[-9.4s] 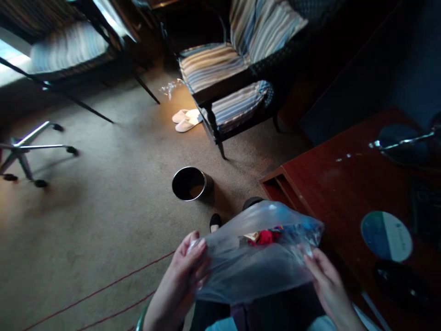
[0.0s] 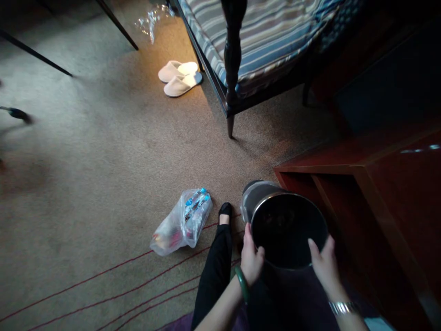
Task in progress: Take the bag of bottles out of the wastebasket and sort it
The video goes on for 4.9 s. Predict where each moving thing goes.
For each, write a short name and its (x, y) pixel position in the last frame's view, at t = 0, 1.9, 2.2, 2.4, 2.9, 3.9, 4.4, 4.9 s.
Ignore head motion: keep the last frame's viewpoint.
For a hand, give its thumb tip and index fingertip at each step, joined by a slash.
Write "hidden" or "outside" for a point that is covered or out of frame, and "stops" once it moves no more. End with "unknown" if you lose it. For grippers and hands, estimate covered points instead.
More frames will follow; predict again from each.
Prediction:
clear plastic trash bag: (182, 223) hidden (161, 245) (190, 216) (200, 199) (220, 183) stops
black wastebasket shell with metal rim: (288, 230) (266, 210) stops

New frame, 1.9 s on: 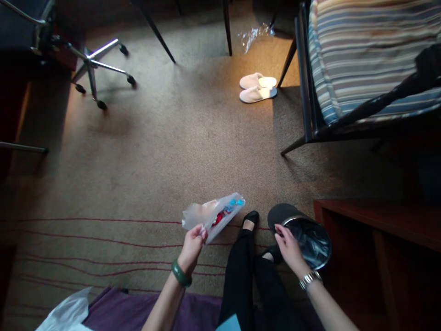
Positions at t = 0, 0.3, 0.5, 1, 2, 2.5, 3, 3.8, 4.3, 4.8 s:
clear plastic trash bag: hidden (224, 225) (247, 212) (249, 201) (258, 186) stops
right hand: (276, 234)/(273, 228) (251, 215)/(251, 206) (267, 209)/(271, 205) (268, 207)/(266, 204) outside outside outside outside outside outside

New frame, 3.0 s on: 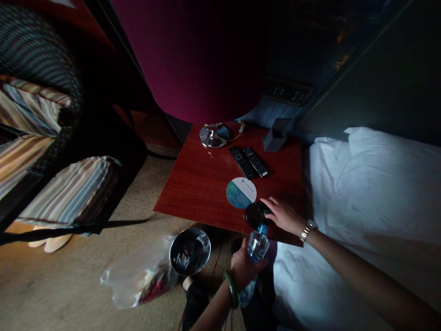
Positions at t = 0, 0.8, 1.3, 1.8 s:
clear plastic water bottle: hidden (210, 245) (198, 264) (137, 321)
round black ashtray: (256, 214) (250, 219) (248, 220) (240, 224)
right hand: (267, 212)/(261, 201) (246, 209)/(242, 205) (253, 208)/(246, 204) (244, 219)/(246, 210)

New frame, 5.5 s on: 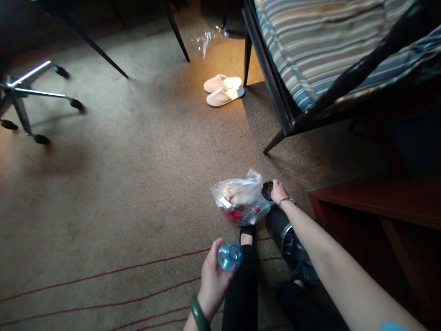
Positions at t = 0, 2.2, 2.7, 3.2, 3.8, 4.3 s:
clear plastic water bottle: (228, 257) outside outside hidden outside (273, 187)
blue bottle cap: hidden outside outside hidden outside (290, 196)
round black ashtray: (269, 190) outside hidden hidden hidden hidden
left hand: (235, 261)/(223, 241) outside unknown
right hand: (273, 191)/(271, 184) outside outside unknown

